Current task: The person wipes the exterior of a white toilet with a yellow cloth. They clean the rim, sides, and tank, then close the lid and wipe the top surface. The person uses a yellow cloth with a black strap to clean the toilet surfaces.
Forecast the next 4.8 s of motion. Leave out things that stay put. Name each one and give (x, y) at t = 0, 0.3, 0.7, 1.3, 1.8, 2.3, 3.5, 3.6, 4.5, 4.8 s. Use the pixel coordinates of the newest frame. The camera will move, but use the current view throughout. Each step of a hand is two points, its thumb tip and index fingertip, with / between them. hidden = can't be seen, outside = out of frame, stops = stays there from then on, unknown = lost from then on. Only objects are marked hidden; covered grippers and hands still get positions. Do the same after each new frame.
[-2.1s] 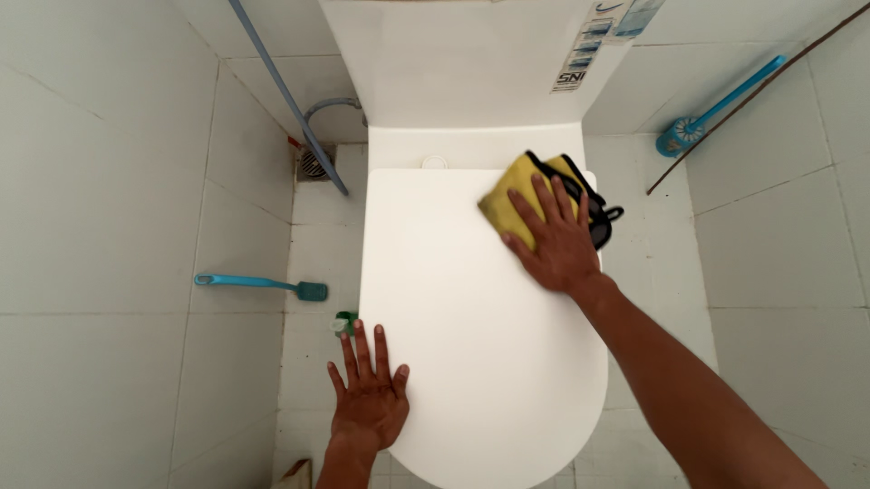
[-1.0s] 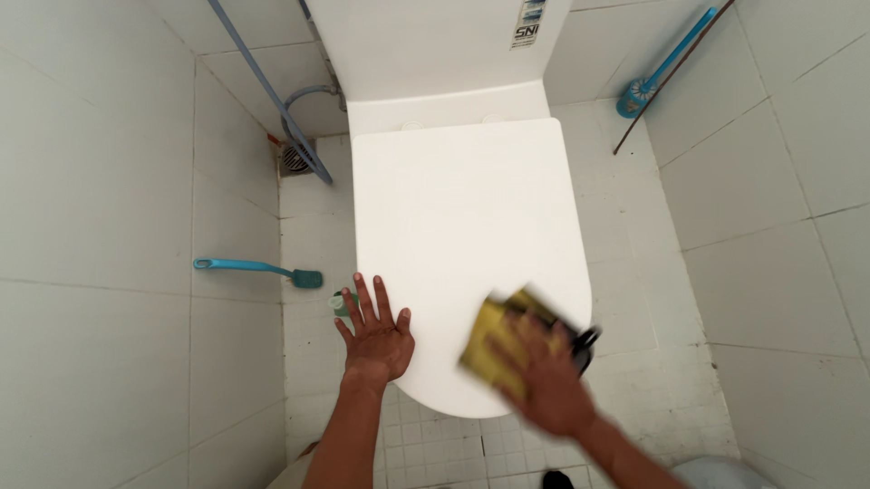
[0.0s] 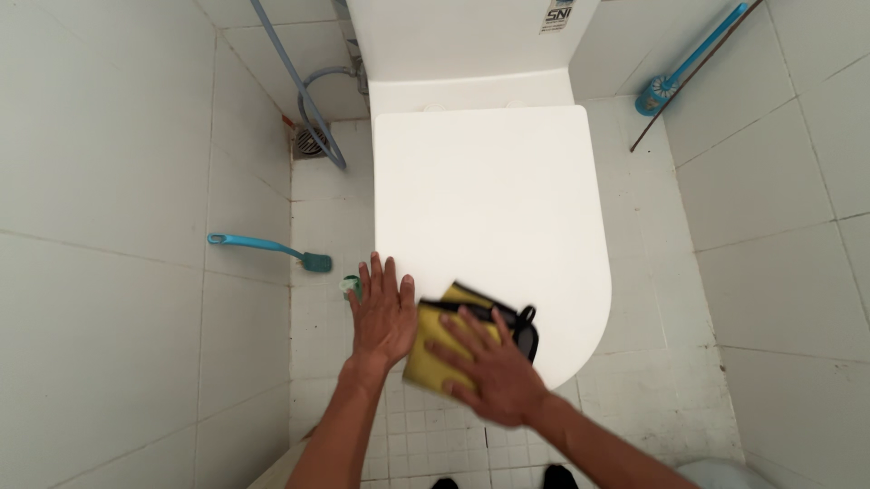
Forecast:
yellow cloth with black trim: (465, 340) (471, 301) (476, 352) (401, 224) (421, 145) (554, 128) (548, 137) (549, 136) (406, 217) (423, 291)
left hand: (407, 280)/(386, 261) (476, 291)/(453, 255) (525, 377)/(491, 326) (450, 235)/(402, 196) (457, 158)/(432, 121) (596, 160)/(582, 113) (584, 161)/(569, 120) (584, 162)/(569, 121) (444, 233)/(419, 192) (461, 306)/(433, 267)
right hand: (440, 383)/(424, 341) (496, 292)/(475, 253) (565, 249)/(570, 225) (557, 228)/(576, 191) (552, 230)/(575, 190) (553, 227)/(578, 188) (546, 228)/(582, 184) (547, 228)/(580, 184) (554, 229)/(584, 187) (559, 232)/(586, 189)

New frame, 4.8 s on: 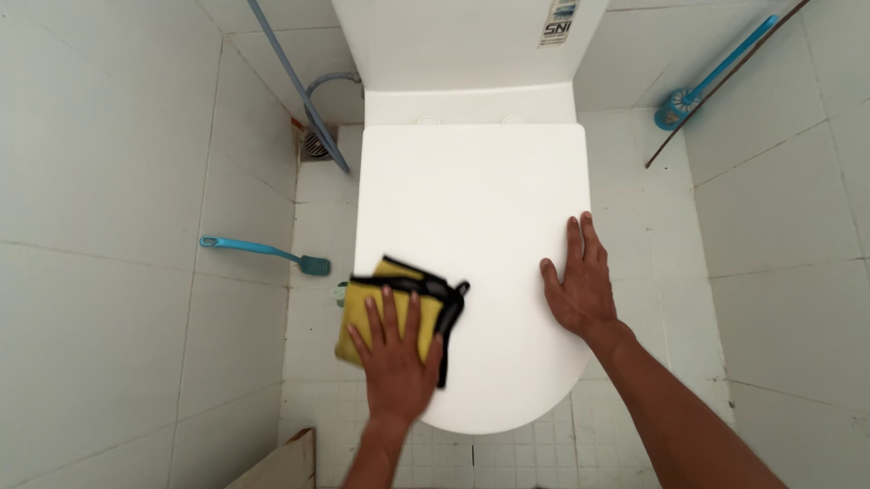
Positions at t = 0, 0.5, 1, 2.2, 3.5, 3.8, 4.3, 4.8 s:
yellow cloth with black trim: (400, 318) (497, 379) (552, 363) (539, 190) (486, 421) (535, 329) (539, 220) (575, 124)
left hand: (438, 335)/(411, 293) (544, 404)/(513, 353) (478, 359)/(467, 322) (400, 308)/(382, 269) (401, 316)/(385, 276) (403, 314)/(386, 277) (404, 308)/(386, 272) (406, 303)/(388, 271)
right hand: (545, 264)/(577, 221) (555, 273)/(570, 234) (540, 398)/(540, 340) (515, 216)/(523, 175) (460, 468)/(452, 411) (501, 361)/(511, 309) (502, 254)/(525, 204) (578, 132)/(577, 137)

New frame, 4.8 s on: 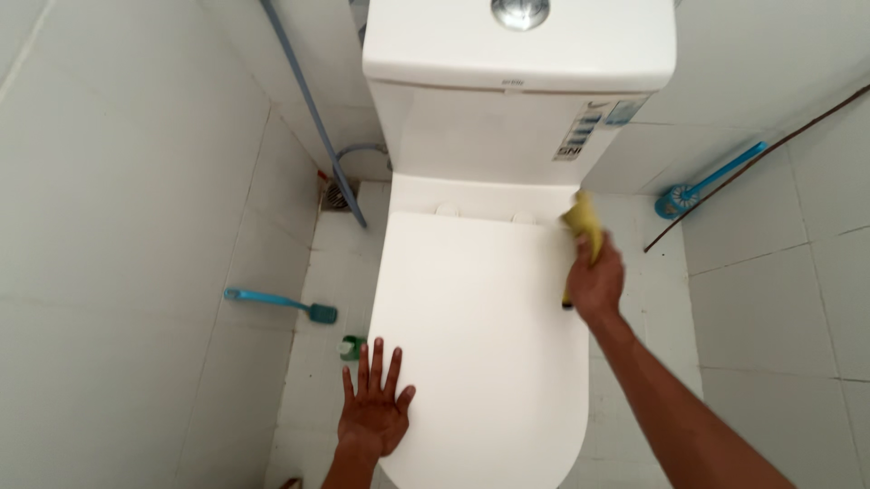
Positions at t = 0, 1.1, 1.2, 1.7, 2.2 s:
yellow cloth with black trim: (583, 234) outside outside outside outside
left hand: (411, 385)/(397, 349) (414, 165)/(403, 143) (433, 87)/(402, 36) (445, 51)/(400, 2) (446, 44)/outside
right hand: (585, 243)/(584, 243) (568, 12)/outside (569, 10)/outside outside outside

